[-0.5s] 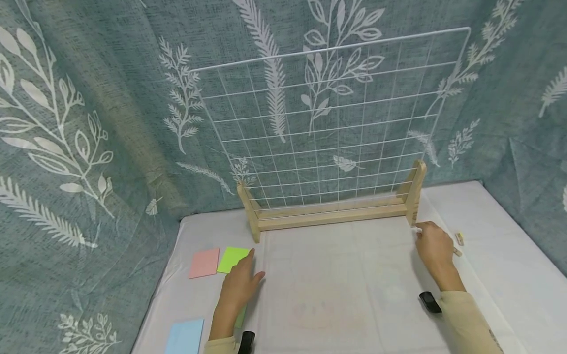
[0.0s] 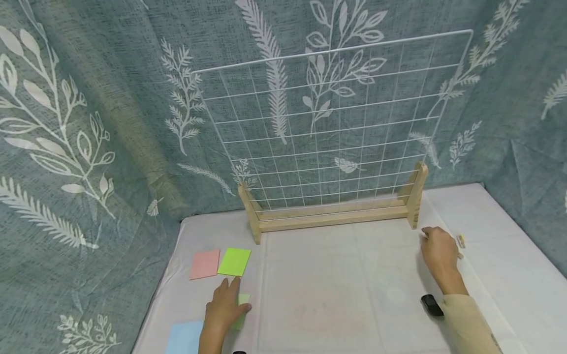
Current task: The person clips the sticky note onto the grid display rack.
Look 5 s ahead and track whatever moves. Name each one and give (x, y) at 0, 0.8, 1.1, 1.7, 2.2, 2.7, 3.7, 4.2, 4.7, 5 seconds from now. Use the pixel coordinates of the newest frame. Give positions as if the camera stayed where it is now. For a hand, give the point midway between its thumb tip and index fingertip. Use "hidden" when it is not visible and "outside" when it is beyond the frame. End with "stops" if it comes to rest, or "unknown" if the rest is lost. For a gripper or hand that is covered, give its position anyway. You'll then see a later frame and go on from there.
pale green sticky note: (241, 311) (241, 311) (241, 311) (241, 311) (241, 311) (241, 311) (239, 314) (245, 314) (249, 316) (256, 319)
wooden clothespin with red heart: hidden (427, 239) (422, 242) (422, 245) (421, 246) (420, 245) (416, 239) stops
left hand: (235, 289) (224, 298) (221, 299) (221, 299) (221, 299) (221, 299) (219, 298) (223, 298) (227, 299) (231, 297)
right hand: (408, 232) (411, 238) (408, 239) (406, 241) (409, 239) (408, 239) (399, 238) stops

